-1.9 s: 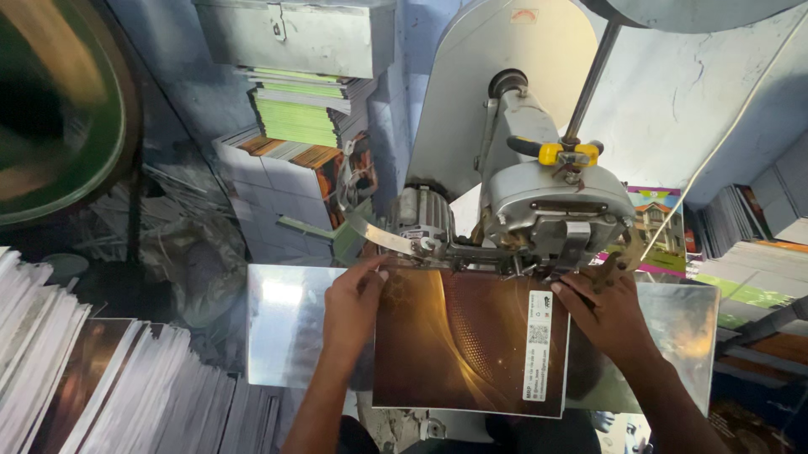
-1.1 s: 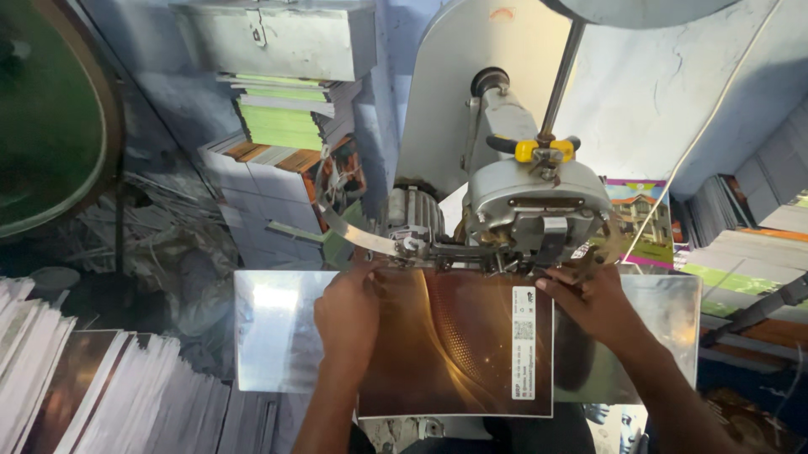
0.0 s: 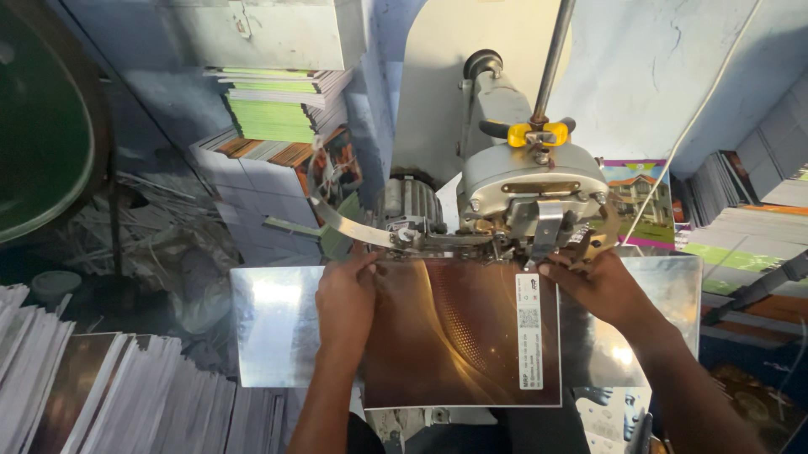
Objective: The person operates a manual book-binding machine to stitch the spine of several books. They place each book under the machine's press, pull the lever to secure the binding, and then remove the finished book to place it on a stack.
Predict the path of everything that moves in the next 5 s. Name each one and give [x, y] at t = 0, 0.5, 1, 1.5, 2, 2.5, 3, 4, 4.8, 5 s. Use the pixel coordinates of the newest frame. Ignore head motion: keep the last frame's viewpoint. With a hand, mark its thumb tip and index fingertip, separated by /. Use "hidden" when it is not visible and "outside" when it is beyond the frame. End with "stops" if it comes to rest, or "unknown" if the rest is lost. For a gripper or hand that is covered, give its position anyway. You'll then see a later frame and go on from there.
brown notebook with gold pattern: [462, 333] [467, 329] [492, 328] [513, 327] [523, 325] [541, 325] [567, 322] [585, 325] [637, 321] [674, 316]
left hand: [368, 267]/[372, 255] [377, 285]/[376, 258] [406, 283]/[409, 261] [428, 288]/[431, 265] [437, 294]/[438, 265] [456, 295]/[462, 263] [476, 304]/[481, 270] [493, 308]/[497, 275] [589, 331]/[560, 330] [647, 330]/[603, 310]
right hand: [549, 273]/[544, 262] [549, 269]/[542, 254] [529, 283]/[530, 257] [549, 281]/[562, 273] [556, 277]/[560, 254] [521, 275]/[529, 255] [539, 276]/[550, 261] [559, 280]/[561, 258] [634, 286]/[638, 234] [667, 301]/[670, 262]

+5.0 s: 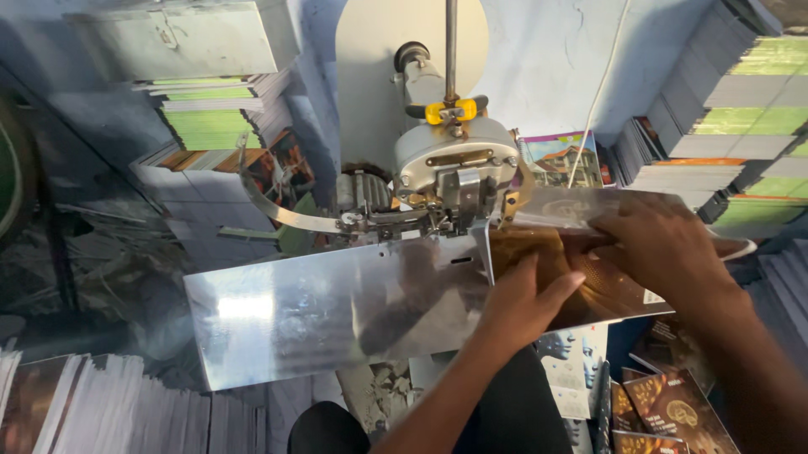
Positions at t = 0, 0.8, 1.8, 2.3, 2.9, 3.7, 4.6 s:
brown notebook with gold pattern: [600, 262] [666, 288] [716, 286] [695, 310] [664, 329] [606, 363] hidden
left hand: [578, 278]/[545, 269] [676, 277]/[664, 252] [609, 275]/[608, 248] [519, 284]/[511, 280] [513, 288]/[506, 285] [467, 282]/[459, 259] [337, 304]/[323, 279]
right hand: [595, 251]/[593, 216] [655, 348]/[667, 288] [744, 370]/[743, 365] [708, 356]/[720, 345] [634, 325]/[641, 343] [533, 278]/[558, 240] [401, 288]/[391, 255]

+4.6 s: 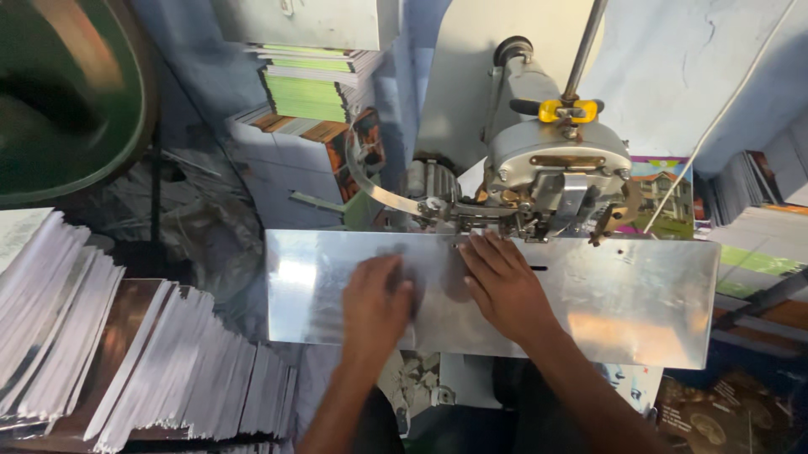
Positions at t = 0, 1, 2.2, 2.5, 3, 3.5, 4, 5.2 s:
blue and white space-pattern notebook: [18, 235] [18, 235] outside outside [133, 295] [261, 289] [293, 281] [293, 277]
left hand: [406, 283]/[397, 256] [4, 337]/outside [118, 367]/[92, 318] [146, 372]/[119, 326] [183, 351]/[185, 314] [237, 253]/[224, 196] [267, 244]/[255, 213] [209, 326]/[210, 291]
right hand: [467, 281]/[464, 246] [439, 276]/[443, 235] [215, 282]/[216, 280] [141, 310]/[142, 320] [254, 293]/[248, 289] [349, 295]/[338, 287] [375, 289]/[363, 281] [377, 280]/[366, 275]

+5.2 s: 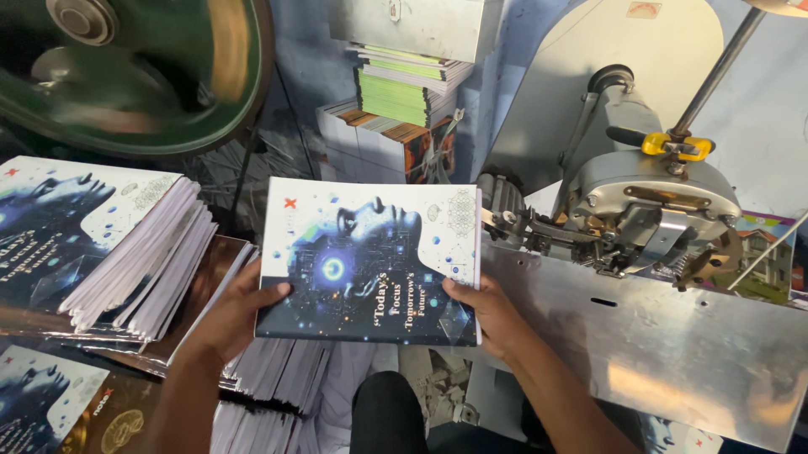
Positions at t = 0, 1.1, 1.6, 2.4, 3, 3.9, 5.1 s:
blue and white space-pattern notebook: [370, 262] [303, 257] [331, 249] [395, 284] [440, 298] [506, 320] [528, 324]
left hand: [287, 290]/[290, 259] [211, 288]/[220, 270] [190, 188]/[243, 208] [330, 225]/[332, 221] [374, 234]/[365, 237] [432, 255]/[422, 257] [457, 256]/[444, 251]
right hand: [448, 282]/[434, 276] [420, 341]/[410, 311] [413, 284]/[401, 267] [475, 262]/[481, 279] [526, 273]/[539, 299] [596, 291]/[609, 319] [628, 310]/[640, 278]

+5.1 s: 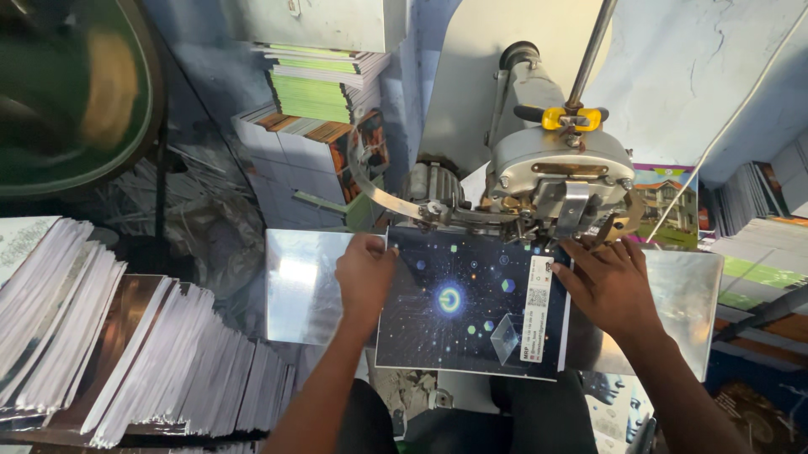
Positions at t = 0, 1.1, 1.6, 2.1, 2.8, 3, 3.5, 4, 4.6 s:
blue and white space-pattern notebook: [472, 303] [505, 305] [523, 309] [528, 308] stops
yellow and black cutting pliers: [569, 119] [569, 119] [569, 119] [577, 120] [651, 103] [647, 160] [505, 287] [483, 280] [483, 275]
left hand: [394, 248]/[381, 246] [423, 255]/[426, 237] [442, 257]/[444, 238] [444, 261]/[448, 238] [471, 286]/[459, 254] [517, 293]/[485, 257] [532, 344]/[509, 305] [482, 305]/[485, 304] [485, 299]/[492, 294]
right hand: [558, 273]/[565, 240] [573, 267]/[591, 240] [676, 191]/[691, 176] [597, 138]/[590, 104] [676, 120]/[674, 102] [672, 170]/[661, 159] [506, 280]/[513, 283] [487, 275]/[493, 275] [484, 269]/[490, 270]

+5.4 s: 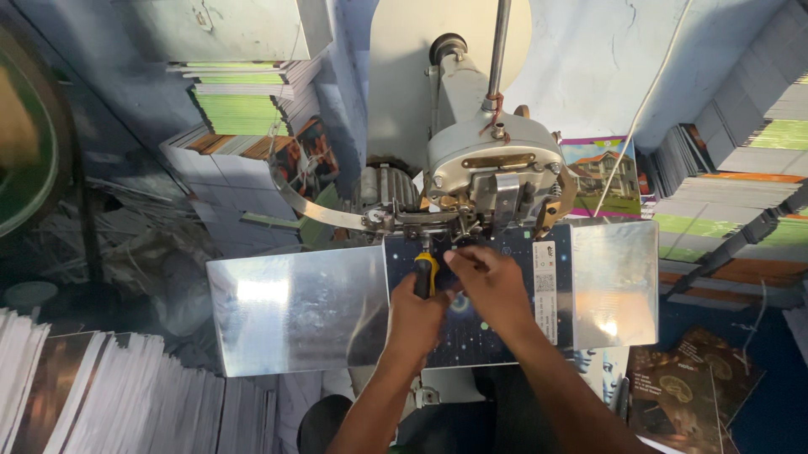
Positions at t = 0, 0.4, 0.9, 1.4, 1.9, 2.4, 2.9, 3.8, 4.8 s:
yellow and black cutting pliers: [425, 269] [430, 271] [432, 273] [434, 272] [433, 270] [434, 272] [426, 292] [399, 351] [425, 277]
left hand: [452, 291]/[445, 284] [449, 296]/[447, 291] [445, 302]/[445, 294] [445, 305]/[446, 292] [443, 303]/[445, 290] [444, 302]/[444, 296] [441, 316]/[440, 314] [406, 386]/[405, 378] [438, 305]/[441, 298]
right hand: [450, 258]/[452, 258] [459, 249]/[456, 242] [459, 246]/[454, 244] [456, 249]/[454, 246] [460, 249]/[451, 244] [475, 247]/[464, 247] [478, 249]/[471, 243] [423, 251]/[407, 245] [441, 270]/[432, 265]

